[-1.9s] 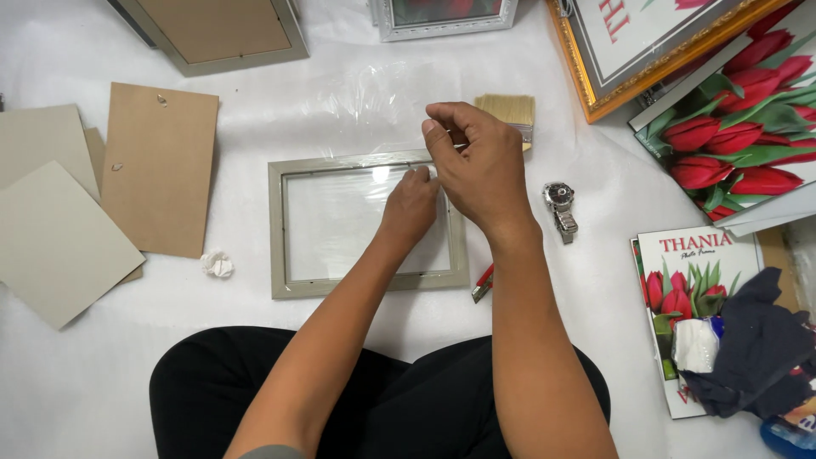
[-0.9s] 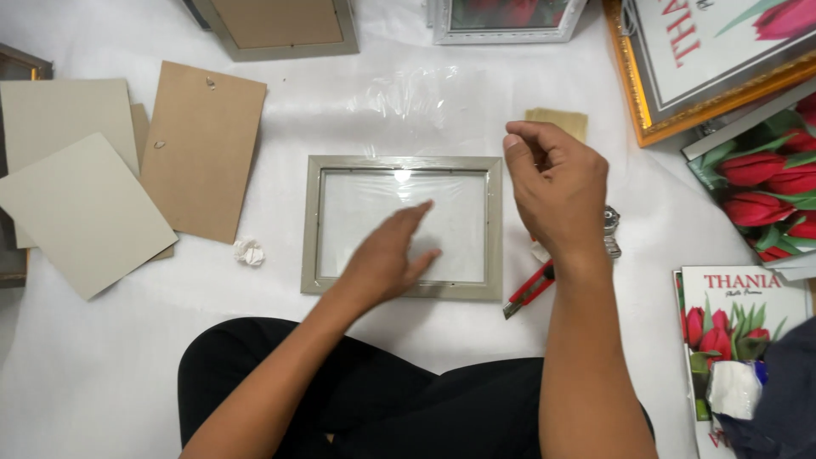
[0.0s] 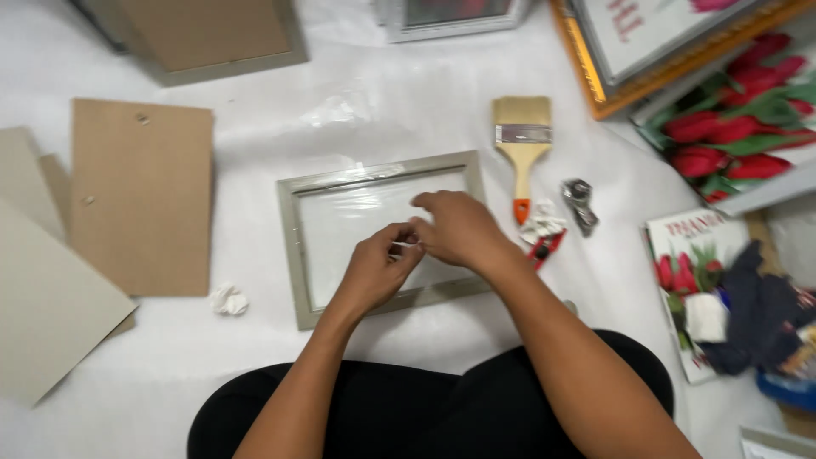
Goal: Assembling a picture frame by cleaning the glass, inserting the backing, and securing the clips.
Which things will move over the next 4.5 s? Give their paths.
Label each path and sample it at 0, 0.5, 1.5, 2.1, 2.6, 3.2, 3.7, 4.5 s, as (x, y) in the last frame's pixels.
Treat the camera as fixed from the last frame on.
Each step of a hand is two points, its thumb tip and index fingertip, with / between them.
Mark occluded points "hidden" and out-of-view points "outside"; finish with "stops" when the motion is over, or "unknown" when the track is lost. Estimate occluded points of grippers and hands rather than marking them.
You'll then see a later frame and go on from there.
small THANIA tulip print: (695, 270) (695, 270) (699, 264) (725, 268) (718, 273) (707, 280) (702, 263) (736, 262)
left hand: (422, 253)/(416, 234) (426, 238)/(412, 215) (418, 247)/(414, 229) (421, 240)/(414, 224) (424, 238)/(418, 220) (432, 268)/(401, 199) (430, 259)/(403, 196) (423, 262)/(401, 201)
right hand: (419, 221)/(417, 204) (525, 207)/(526, 186) (676, 289)/(685, 290) (689, 294)/(697, 303) (689, 297)/(689, 305) (668, 304)/(678, 297) (678, 290)/(682, 282) (722, 295)/(723, 285)

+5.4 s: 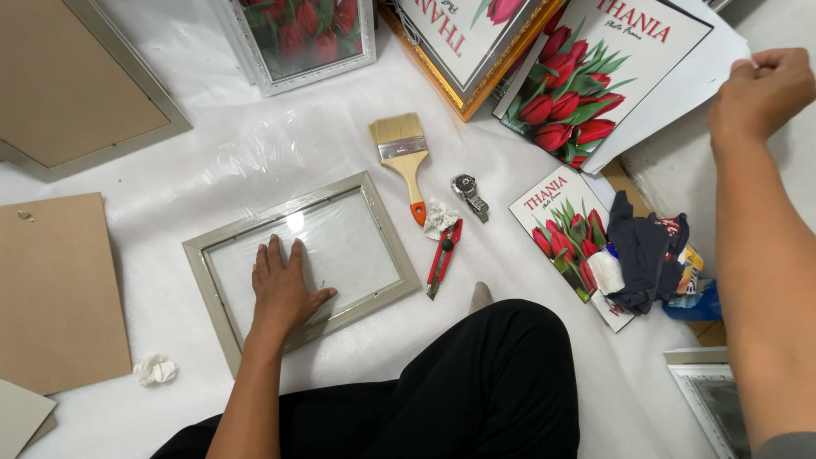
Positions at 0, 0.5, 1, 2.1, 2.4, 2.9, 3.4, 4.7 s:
white paper sheet: (689, 87) (643, 38) (251, 180) (271, 285) (271, 289) (281, 290) (289, 282) (291, 280)
left hand: (334, 293)/(296, 243) (338, 286)/(298, 241) (234, 236)/(249, 225) (198, 300)/(156, 280) (204, 325)/(164, 303) (223, 324)/(173, 296) (220, 314)/(181, 293) (217, 311)/(179, 292)
right hand: (754, 59)/(764, 57) (634, 72)/(644, 80) (395, 145)/(398, 143) (383, 244)/(390, 242) (384, 241)/(388, 241) (388, 244)/(391, 251) (383, 241)/(385, 238) (387, 236)/(393, 237)

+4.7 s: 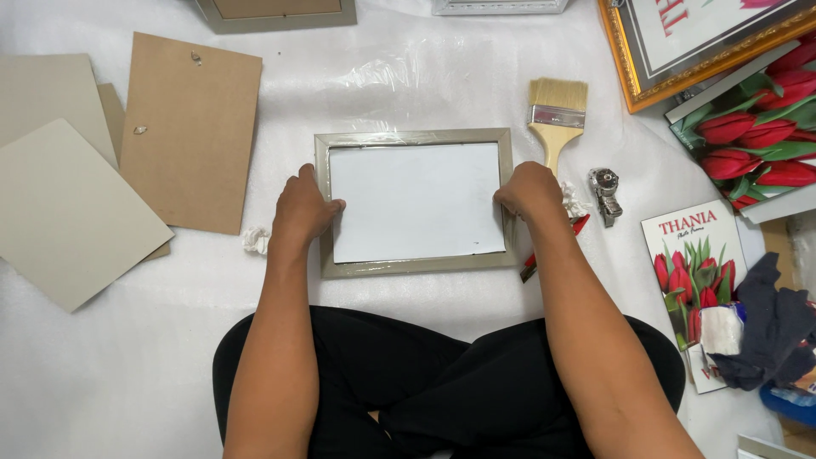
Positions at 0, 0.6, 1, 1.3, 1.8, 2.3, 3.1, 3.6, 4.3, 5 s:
brown backing board with metal hangers: (190, 133) (190, 133) (190, 133) (190, 133) (190, 133) (190, 133) (190, 133) (190, 133) (190, 133) (202, 119)
clear plastic film: (393, 92) (393, 92) (393, 92) (393, 92) (393, 92) (416, 83) (451, 181) (430, 201) (413, 203) (410, 202)
left hand: (337, 204)/(308, 173) (332, 208)/(305, 177) (335, 207)/(306, 179) (330, 206)/(306, 178) (351, 188)/(305, 151) (390, 70)/(403, 40) (420, 218)/(424, 215) (432, 280)/(419, 207) (381, 190)/(343, 168) (193, 180)/(186, 199)
right hand: (512, 194)/(516, 198) (502, 252)/(520, 205) (504, 250)/(520, 206) (500, 243)/(517, 204) (474, 177)/(501, 152) (496, 133)/(509, 127) (497, 147)/(509, 127) (455, 261)/(456, 228) (445, 247)/(447, 212) (441, 236)/(444, 207)

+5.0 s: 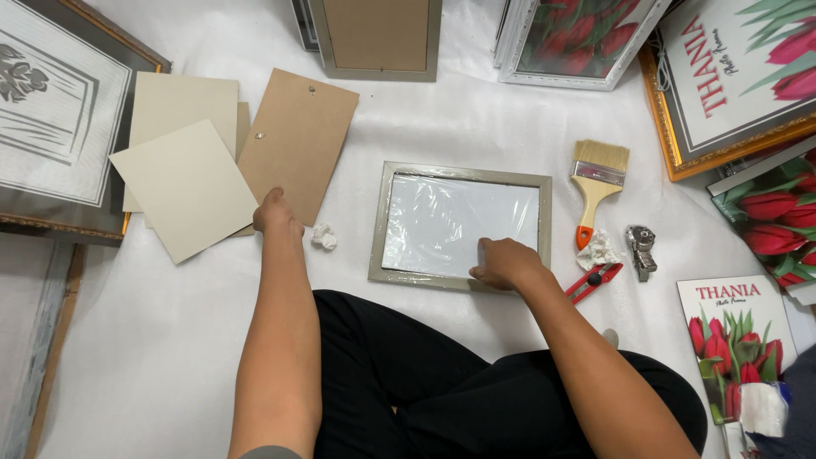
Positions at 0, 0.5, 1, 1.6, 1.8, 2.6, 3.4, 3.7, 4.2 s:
brown backing board with metal hangers: (297, 145) (301, 140) (301, 156) (321, 117) (346, 125) (529, 167) (464, 189) (462, 193) (462, 197)
clear plastic film: (456, 224) (454, 226) (455, 227) (457, 231) (464, 237) (464, 237) (455, 250) stops
left hand: (278, 192)/(267, 206) (274, 191)/(271, 198) (257, 200)/(266, 205) (252, 169)/(279, 187) (259, 155)/(289, 176) (485, 282)/(456, 222) (467, 310)/(482, 273) stops
right hand: (478, 270)/(484, 246) (477, 273)/(484, 248) (476, 274)/(483, 250) (475, 278)/(477, 254) (481, 262)/(485, 246) (595, 168)/(613, 166) (524, 178)/(526, 176) (516, 178)/(508, 174) (515, 190)/(496, 165)

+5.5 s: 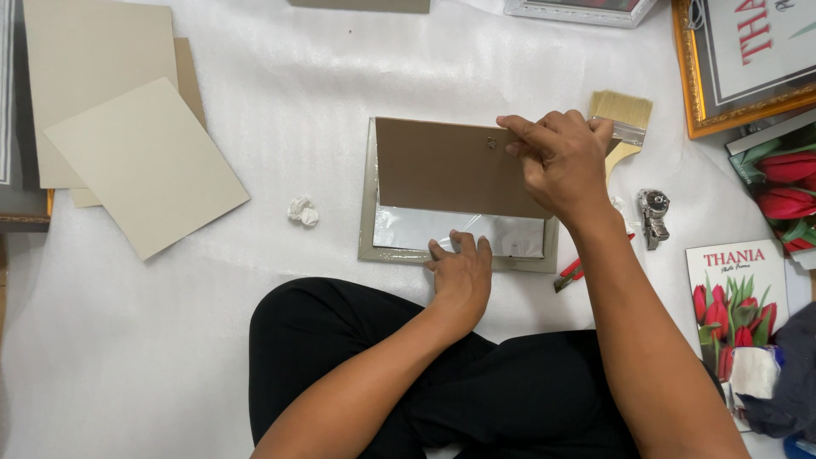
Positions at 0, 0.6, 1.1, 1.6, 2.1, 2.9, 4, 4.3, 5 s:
brown backing board with metal hangers: (464, 167) (468, 187) (463, 189) stops
left hand: (470, 275)/(478, 239) (467, 272)/(467, 254) (485, 280)/(469, 253) (479, 269)/(468, 247) (435, 195)/(412, 174) (390, 194)/(360, 171) (547, 228)/(501, 167) (548, 219)/(498, 164) (542, 225)/(510, 157)
right hand: (507, 140)/(500, 123) (494, 172)/(486, 132) (487, 175)/(481, 136) (477, 187)/(475, 155) (576, 201)/(571, 189) (552, 216)/(546, 200) (556, 197)/(554, 199) (560, 200)/(556, 199) (537, 192)/(551, 196)

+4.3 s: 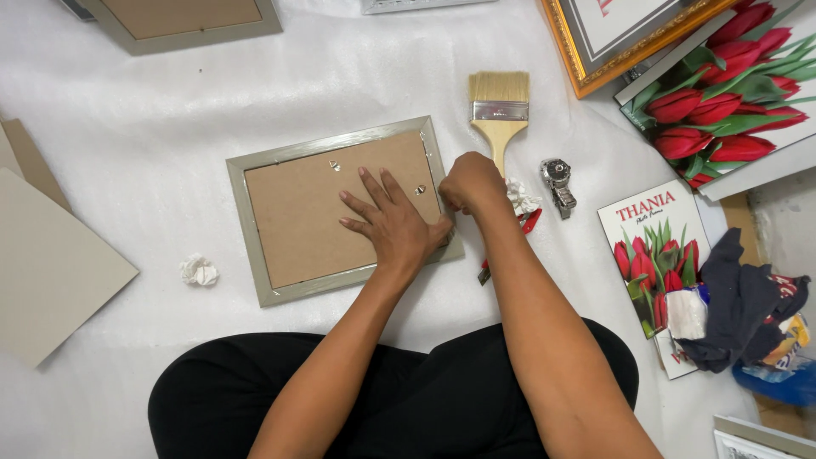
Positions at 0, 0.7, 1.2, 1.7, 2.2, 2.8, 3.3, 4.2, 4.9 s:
left hand: (447, 218)/(385, 174) (440, 226)/(390, 166) (441, 226)/(392, 166) (440, 226)/(394, 169) (303, 232)/(245, 204) (278, 218)/(243, 217) (262, 228)/(246, 219) (282, 245)/(264, 222) (288, 251)/(275, 227)
right hand: (458, 195)/(456, 195) (434, 192)/(450, 193) (434, 189)/(445, 189) (440, 194)/(451, 199) (442, 215)/(446, 220) (441, 212)/(453, 219) (444, 209)/(463, 202) (452, 218)/(439, 199) (454, 221)/(446, 183)

